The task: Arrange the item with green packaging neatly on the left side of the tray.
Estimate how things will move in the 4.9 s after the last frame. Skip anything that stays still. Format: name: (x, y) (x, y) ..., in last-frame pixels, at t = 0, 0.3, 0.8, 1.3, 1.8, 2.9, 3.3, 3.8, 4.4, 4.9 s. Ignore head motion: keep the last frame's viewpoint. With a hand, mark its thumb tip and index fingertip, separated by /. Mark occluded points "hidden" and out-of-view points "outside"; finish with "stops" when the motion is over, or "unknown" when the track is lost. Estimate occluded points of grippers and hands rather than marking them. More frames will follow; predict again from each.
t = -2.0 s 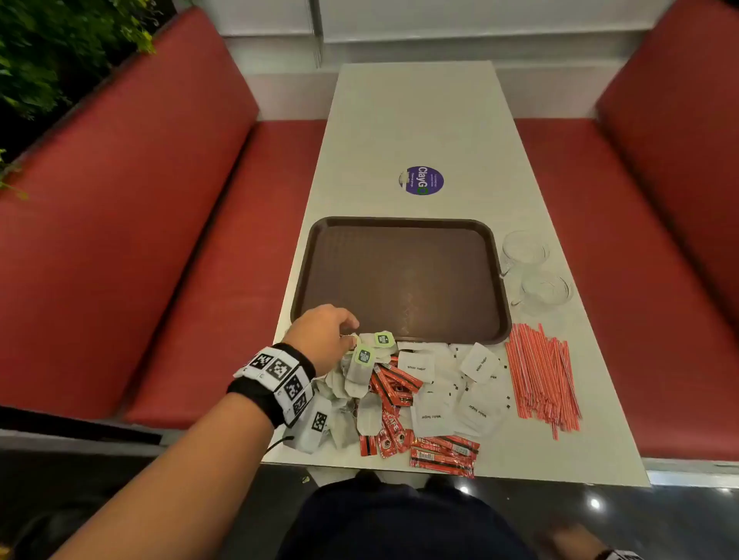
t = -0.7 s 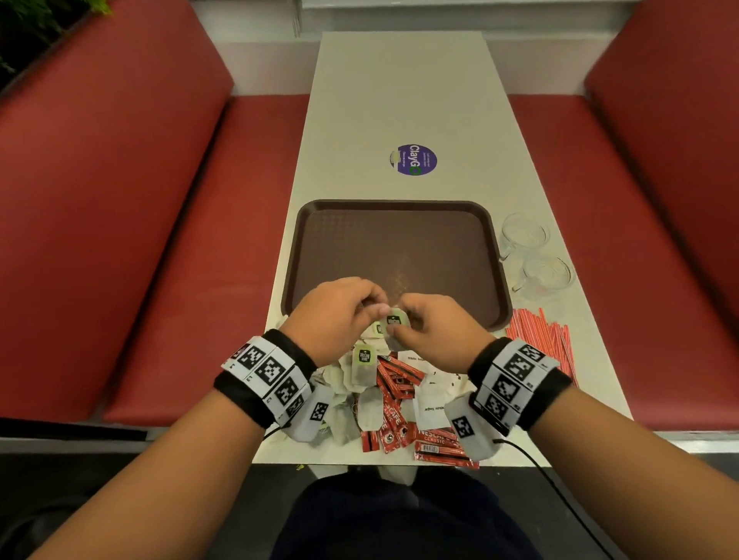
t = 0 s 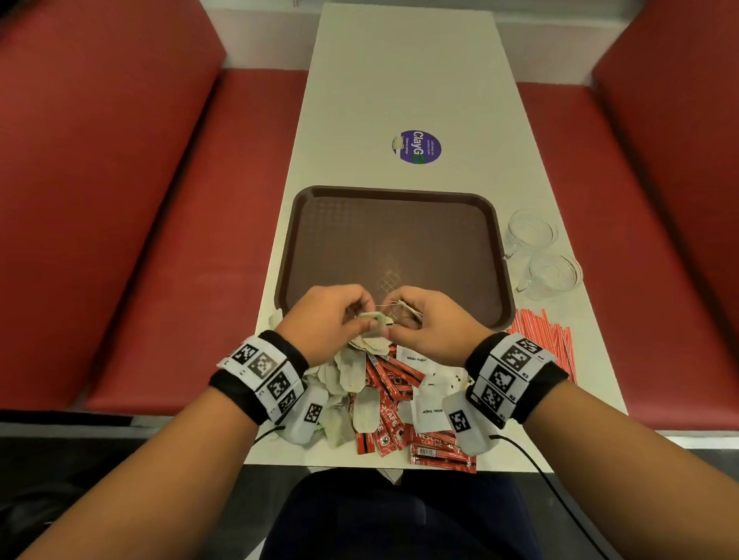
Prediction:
green-tagged tea bag: (374, 319) (365, 267) (313, 200) (313, 198) hidden (313, 187) stops
green-tagged tea bag: (408, 309) (393, 278) (376, 243) (383, 232) (368, 216) (312, 206) stops
green-tagged tea bag: hidden hidden hidden hidden hidden hidden hidden (377, 338) (374, 294) (359, 249)
green-tagged tea bag: hidden (375, 318) (375, 318) (375, 318) (375, 318) (371, 316) (370, 315) (392, 292) (400, 276) (381, 250)
left hand: (376, 323)/(371, 321) (368, 277)/(364, 264) (310, 210)/(302, 199) (303, 201)/(292, 196) (370, 194)/(365, 195) (306, 206)/(296, 198) (317, 197)/(310, 190) (380, 334)/(382, 329) (380, 281)/(378, 284) (363, 263)/(361, 245)
right hand: (382, 328)/(383, 317) (364, 278)/(373, 284) (372, 243)/(375, 243) (371, 230)/(376, 231) (358, 210)/(363, 215) (376, 325)/(371, 307) (378, 319)/(373, 313) (392, 299)/(401, 295) (377, 293)/(373, 283) (357, 256)/(360, 262)

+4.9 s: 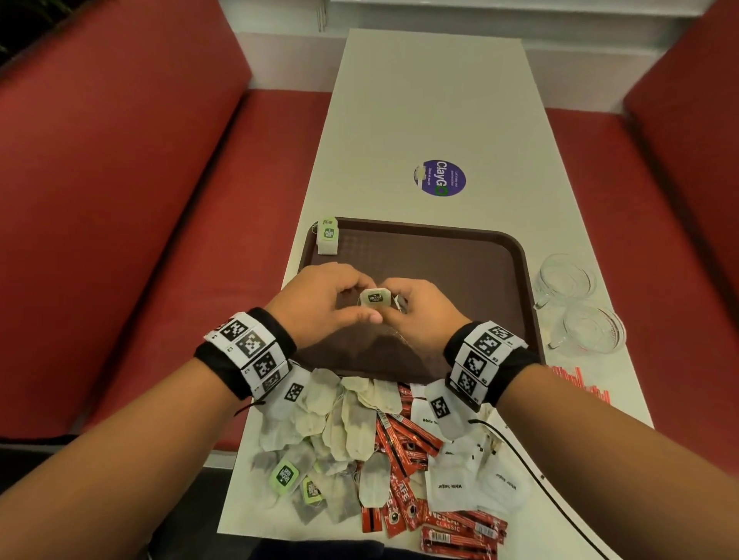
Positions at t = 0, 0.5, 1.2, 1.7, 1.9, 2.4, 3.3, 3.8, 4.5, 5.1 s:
green-tagged tea bag: (375, 299) (323, 257) (332, 247) (330, 248) hidden hidden (327, 240) stops
green-tagged tea bag: (400, 303) (403, 292) (409, 289) (407, 283) (397, 278) (388, 269) (322, 260) (325, 261) (322, 255) (322, 255)
green-tagged tea bag: hidden hidden hidden hidden hidden hidden (389, 398) (386, 398) (391, 374) (394, 351)
left hand: (379, 318)/(377, 295) (320, 250)/(319, 246) (343, 234)/(324, 212) (344, 225)/(328, 214) (377, 223)/(371, 223) (386, 267)/(383, 264) (321, 248)/(323, 244) (339, 249)/(323, 240) (352, 388)/(358, 366) (358, 377)/(362, 363)
right hand: (373, 304)/(375, 311) (394, 303)/(400, 283) (395, 296)/(400, 296) (386, 290)/(394, 292) (382, 285)/(390, 286) (377, 282)/(384, 269) (376, 392)/(377, 370) (377, 421)/(370, 388) (398, 366)/(384, 368) (389, 355)/(402, 357)

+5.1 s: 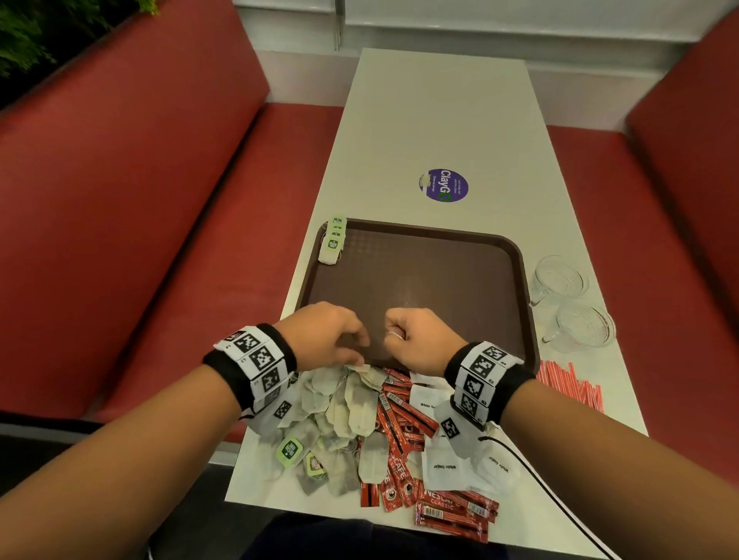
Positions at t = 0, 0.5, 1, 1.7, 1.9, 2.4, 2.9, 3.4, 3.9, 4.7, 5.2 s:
green-tagged tea bag: (359, 368) (371, 332) (367, 292) (330, 254) (330, 255) (334, 259) (333, 256) (332, 252) (331, 248) hidden hidden
green-tagged tea bag: (395, 335) (396, 332) (400, 304) (400, 302) (394, 302) (395, 300) (389, 275) (372, 269) (319, 269) (328, 264) (327, 258)
green-tagged tea bag: hidden hidden hidden hidden hidden hidden hidden (378, 369) (378, 369) (384, 336) (376, 298)
left hand: (361, 360)/(365, 348) (371, 326)/(374, 326) (361, 285)/(366, 282) (331, 247)/(328, 236) (334, 244)/(329, 231) (344, 240)/(332, 235) (395, 227)/(381, 239) (373, 275)/(376, 270) (322, 266)/(321, 256) (341, 260)/(325, 247) (383, 283)/(377, 281)
right hand: (390, 340)/(402, 340) (372, 344)/(377, 339) (380, 313)/(378, 301) (395, 307)/(399, 309) (398, 307)/(391, 305) (396, 305)/(392, 303) (385, 272)/(386, 276) (367, 282)/(374, 281) (384, 397)/(384, 360) (381, 339)/(395, 344) (375, 289)/(382, 298)

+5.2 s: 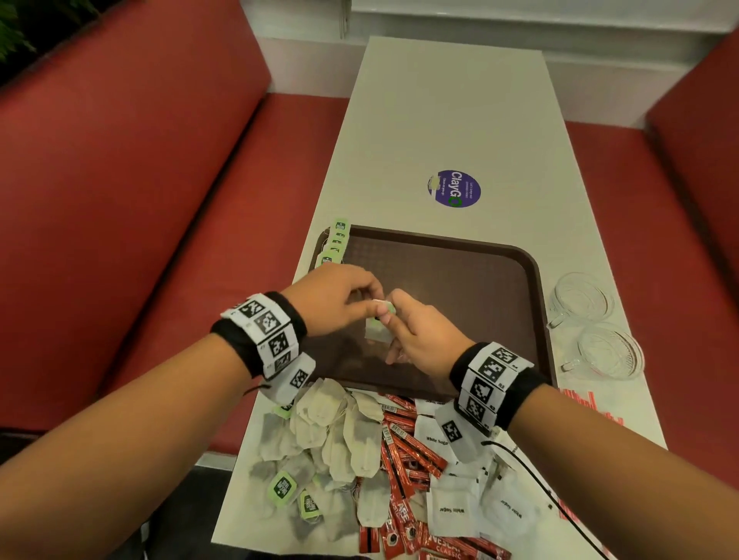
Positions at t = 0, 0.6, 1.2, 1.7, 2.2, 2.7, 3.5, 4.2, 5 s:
green-tagged tea bag: (380, 322) (359, 321) (314, 288) (324, 278) (325, 287) hidden hidden hidden hidden
green-tagged tea bag: (367, 405) (367, 405) (366, 399) (379, 375) (370, 369) (378, 348) (330, 292) (319, 288) (318, 300)
green-tagged tea bag: hidden hidden hidden hidden (371, 442) (371, 442) (371, 442) (361, 423) (369, 374)
left hand: (387, 306)/(381, 303) (360, 314)/(364, 310) (318, 281)/(316, 276) (326, 266)/(324, 262) (343, 280)/(323, 264) (386, 328)/(384, 317) (333, 284)/(331, 279) (316, 279)/(311, 272) (368, 281)/(347, 282)
right hand: (378, 312)/(386, 322) (359, 366)/(373, 349) (374, 398)/(374, 395) (377, 361)/(390, 367) (372, 359)/(382, 362) (380, 324)/(389, 328) (371, 406)/(371, 370) (375, 453)/(376, 437) (368, 368)/(371, 360)

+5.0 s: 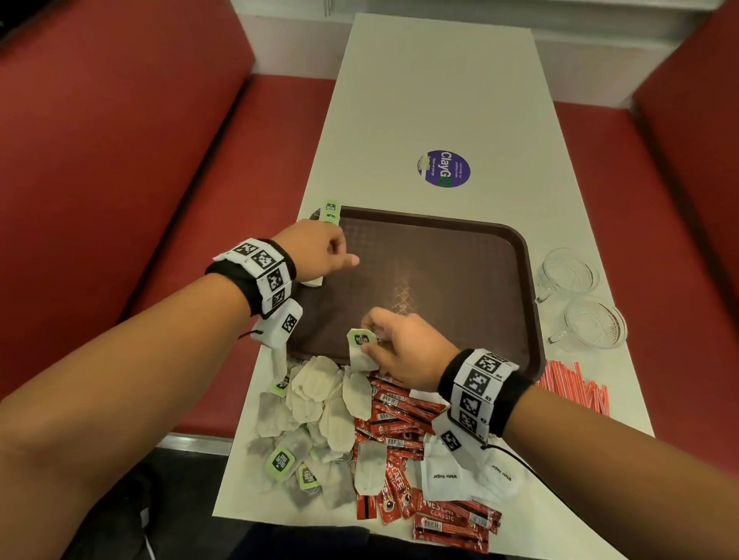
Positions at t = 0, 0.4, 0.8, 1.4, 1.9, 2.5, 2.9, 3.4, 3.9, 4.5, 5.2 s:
green-tagged tea bag: (363, 349) (357, 340) (331, 312) (310, 283) (312, 278) (311, 275) (310, 273) (310, 273) (310, 273) hidden hidden
green-tagged tea bag: (357, 395) (357, 395) (357, 395) (354, 389) (358, 383) (363, 347) (365, 338) (358, 333) (304, 309) (309, 286) hidden
green-tagged tea bag: hidden hidden hidden hidden hidden (354, 388) (354, 388) (354, 388) (353, 387) (356, 378) (362, 345)
left hand: (360, 259)/(339, 261) (363, 331)/(354, 328) (324, 300)/(325, 299) (306, 272)/(302, 267) (318, 262)/(301, 257) (357, 269)/(339, 273) (363, 331)/(360, 324) (357, 329)/(357, 324) (302, 299)/(303, 297) (305, 269)/(301, 268) (361, 281)/(340, 287)
right hand: (362, 344)/(364, 336) (357, 345)/(363, 316) (353, 396)/(355, 355) (366, 386)/(360, 380) (366, 373)/(360, 372) (369, 337)/(360, 338) (365, 326)/(372, 315) (358, 336)/(366, 341) (354, 408)/(354, 378) (365, 380)/(371, 377) (365, 340)/(363, 326)

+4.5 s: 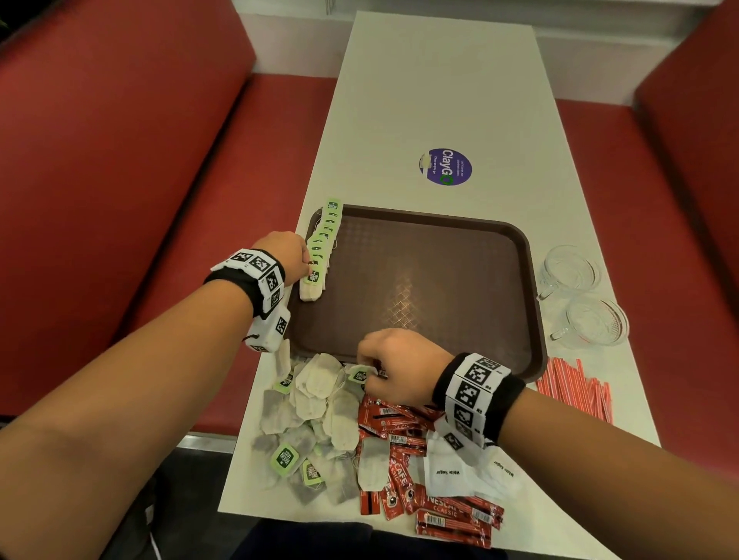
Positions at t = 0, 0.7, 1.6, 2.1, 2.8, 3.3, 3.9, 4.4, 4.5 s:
green-tagged tea bag: (359, 375) (365, 342) (331, 304) (307, 291) (310, 297) (310, 286) stops
green-tagged tea bag: hidden hidden (343, 402) (342, 401) (363, 368) (361, 357) (351, 336) (307, 331) (307, 319)
left hand: (308, 267)/(303, 266) (363, 279)/(343, 285) (323, 295)/(326, 294) (303, 281)/(301, 275) (321, 290)/(305, 281) (349, 365)/(358, 349) (348, 330)/(346, 328) (305, 325)/(303, 318) (305, 310)/(301, 305)
right hand: (368, 377)/(373, 374) (368, 337)/(366, 324) (349, 355)/(356, 335) (343, 405)/(339, 393) (370, 356)/(357, 368) (366, 335)/(365, 333) (352, 344)/(360, 340) (341, 400)/(348, 382) (343, 399)/(347, 378)

